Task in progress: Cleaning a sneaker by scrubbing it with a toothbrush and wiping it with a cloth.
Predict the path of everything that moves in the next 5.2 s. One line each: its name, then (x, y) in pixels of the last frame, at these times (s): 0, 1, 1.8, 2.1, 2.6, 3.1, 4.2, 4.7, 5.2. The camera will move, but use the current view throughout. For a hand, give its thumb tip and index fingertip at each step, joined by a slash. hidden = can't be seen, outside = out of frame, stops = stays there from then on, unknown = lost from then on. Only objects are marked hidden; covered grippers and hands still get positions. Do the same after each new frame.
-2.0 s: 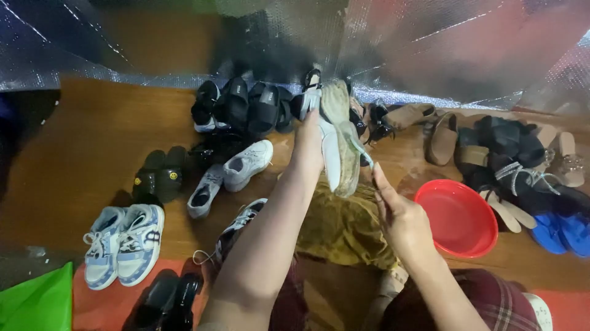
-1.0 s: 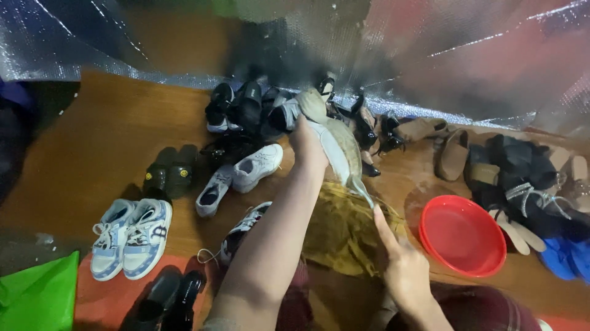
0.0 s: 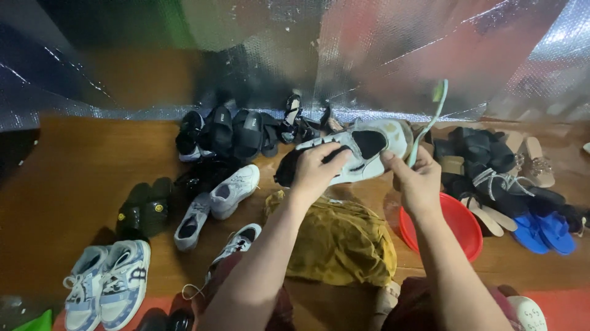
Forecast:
white and black chunky sneaker: (346, 154) (324, 140) (305, 148) (308, 149) (304, 147) (316, 153) (323, 161) (328, 158) (328, 155)
pale green toothbrush: (426, 129) (392, 99) (374, 152) (371, 145) (359, 155) (348, 141) (350, 160) (354, 135) (357, 123)
left hand: (353, 154)/(344, 149) (355, 137)/(346, 153) (310, 122)/(315, 141) (319, 126)/(318, 153) (306, 123)/(307, 149) (322, 127)/(318, 148) (323, 122)/(328, 138) (311, 128)/(325, 132) (336, 125)/(332, 130)
right hand: (383, 153)/(394, 156) (355, 128)/(366, 133) (386, 194)/(388, 155) (380, 192)/(383, 153) (367, 198)/(371, 162) (350, 181)/(349, 146) (354, 194)/(359, 165) (356, 174)/(359, 138) (360, 164)/(364, 128)

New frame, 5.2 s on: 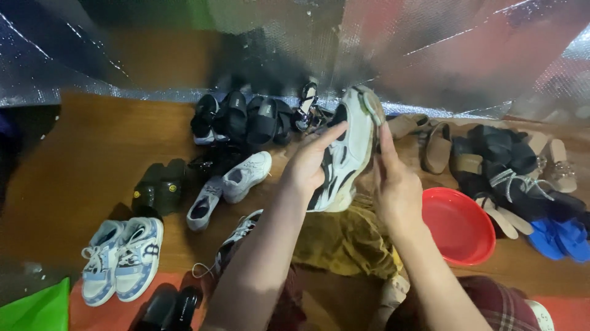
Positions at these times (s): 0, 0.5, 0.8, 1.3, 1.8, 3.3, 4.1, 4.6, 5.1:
white and black chunky sneaker: (345, 153) (339, 156) (340, 162) (336, 161) (340, 161) (334, 159) (335, 153) (330, 160) (350, 144)
pale green toothbrush: (378, 120) (379, 130) (374, 149) (372, 146) (376, 138) (369, 182) (437, 208) (438, 214) (439, 219)
left hand: (356, 121)/(351, 126) (347, 121)/(343, 123) (343, 124)/(341, 129) (334, 119)/(329, 123) (346, 123)/(341, 125) (333, 120)/(336, 124) (325, 120)/(335, 129) (350, 124)/(337, 140) (368, 153)/(362, 151)
right hand: (377, 163)/(385, 125) (374, 168)/(384, 133) (369, 187)/(380, 153) (370, 183)/(377, 151) (377, 173)/(379, 141) (368, 211)/(372, 183) (456, 228)/(449, 214) (443, 263)/(446, 265) (442, 238)/(436, 233)

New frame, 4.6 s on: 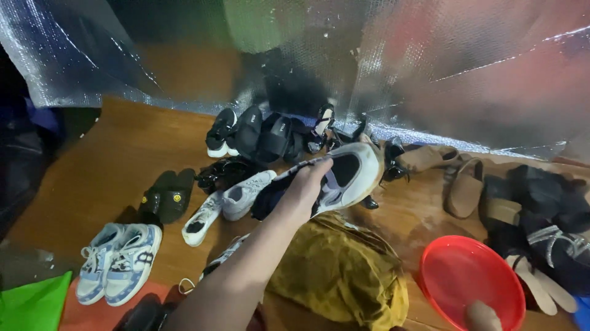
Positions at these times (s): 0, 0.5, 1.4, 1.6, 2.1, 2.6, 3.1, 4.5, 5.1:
white and black chunky sneaker: (324, 184) (348, 169) (339, 172) (339, 183) (324, 174) (328, 176) (314, 158) (309, 153) (313, 162)
pale green toothbrush: (454, 245) (455, 250) (367, 154) (368, 145) (348, 171) (360, 145) (347, 165) (358, 150) (336, 165)
left hand: (346, 149)/(335, 162) (365, 180)/(361, 176) (330, 140)/(359, 129) (330, 139)/(359, 137) (278, 113)/(322, 130) (307, 120)/(333, 129) (266, 119)/(310, 121) (343, 145)/(344, 147) (353, 168)/(348, 156)
right hand: (458, 298)/(461, 301) (457, 271)/(451, 265) (389, 196)/(379, 155) (382, 186)/(375, 147) (362, 203)/(353, 171) (373, 181)/(366, 151) (363, 202)/(350, 172) (371, 190)/(365, 151) (366, 202)/(351, 186)

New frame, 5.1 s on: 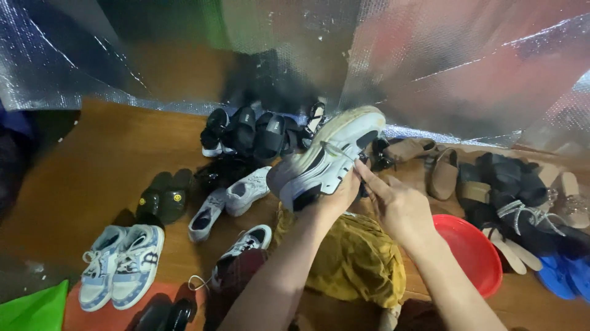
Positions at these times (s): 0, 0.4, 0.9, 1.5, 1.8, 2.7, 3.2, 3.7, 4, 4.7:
white and black chunky sneaker: (324, 156) (327, 156) (329, 158) (338, 158) (342, 162) (352, 167) (351, 168) (343, 169) (341, 172) (335, 166)
pale green toothbrush: (348, 157) (375, 138) (366, 141) (373, 131) (385, 131) (374, 151) (378, 139) (372, 150) (369, 144) (354, 165)
left hand: (362, 160)/(357, 149) (369, 158)/(362, 155) (365, 161)/(356, 150) (367, 158)/(353, 155) (370, 159)/(357, 156) (363, 150)/(365, 150) (347, 140)/(360, 142) (337, 108)/(354, 128) (326, 109)/(347, 126) (295, 126)/(329, 130)
right hand: (377, 190)/(363, 176) (388, 173)/(379, 144) (382, 174)/(375, 143) (381, 168)/(378, 137) (380, 165)/(387, 133) (376, 183)/(379, 152) (385, 172)/(381, 144) (379, 185)/(375, 154) (371, 179)/(371, 148) (366, 202)/(364, 169)

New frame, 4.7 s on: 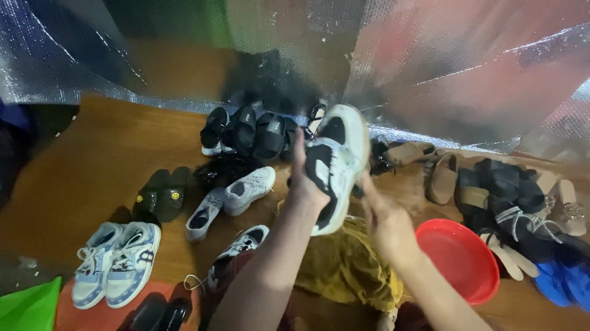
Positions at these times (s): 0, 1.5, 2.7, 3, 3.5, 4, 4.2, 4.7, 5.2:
white and black chunky sneaker: (336, 167) (345, 171) (349, 171) (344, 168) (349, 175) (334, 155) (344, 156) (352, 162) (345, 163)
pale green toothbrush: (356, 167) (389, 143) (399, 143) (391, 143) (388, 136) (367, 188) (369, 167) (371, 144) (370, 167)
left hand: (298, 126)/(331, 132) (311, 112)/(340, 128) (309, 121)/(345, 134) (300, 120)/(340, 125) (300, 127)/(340, 129) (286, 125)/(333, 116) (296, 126)/(342, 117) (312, 126)/(355, 125) (291, 118)/(333, 117)
right hand: (366, 204)/(365, 172) (407, 175)/(397, 150) (396, 185)/(399, 149) (396, 184)/(393, 152) (393, 176)/(390, 142) (370, 225)/(377, 193) (368, 208)/(379, 173) (375, 185)/(377, 152) (367, 206)/(375, 175)

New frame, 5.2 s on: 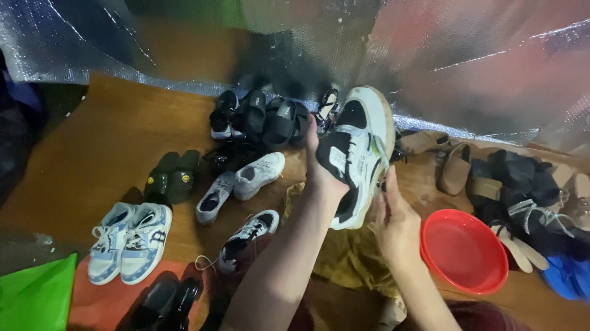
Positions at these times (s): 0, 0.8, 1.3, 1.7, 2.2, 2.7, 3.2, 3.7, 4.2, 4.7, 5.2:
white and black chunky sneaker: (360, 156) (349, 154) (351, 151) (344, 141) (367, 147) (362, 154) (343, 148) (360, 138) (358, 135) (338, 144) (342, 151)
pale green toothbrush: (384, 161) (361, 180) (358, 150) (373, 138) (392, 138) (373, 154) (386, 147) (383, 145) (362, 169) (377, 158) (373, 168)
left hand: (307, 109)/(349, 109) (303, 116)/(349, 115) (296, 117)/(336, 110) (297, 116)/(330, 110) (348, 120)/(365, 120) (334, 120)/(348, 123) (310, 102)/(324, 109) (393, 146)/(363, 129) (341, 136)/(340, 126) (332, 139)/(333, 132) (322, 139)/(330, 139)
right hand: (380, 201)/(390, 170) (364, 216)/(371, 188) (372, 186)/(373, 154) (376, 174)/(375, 144) (393, 176)/(398, 142) (385, 184)/(384, 154) (393, 182)/(391, 152) (387, 179)/(389, 147) (374, 195)/(374, 164) (386, 189)/(381, 161) (387, 193)/(379, 170)

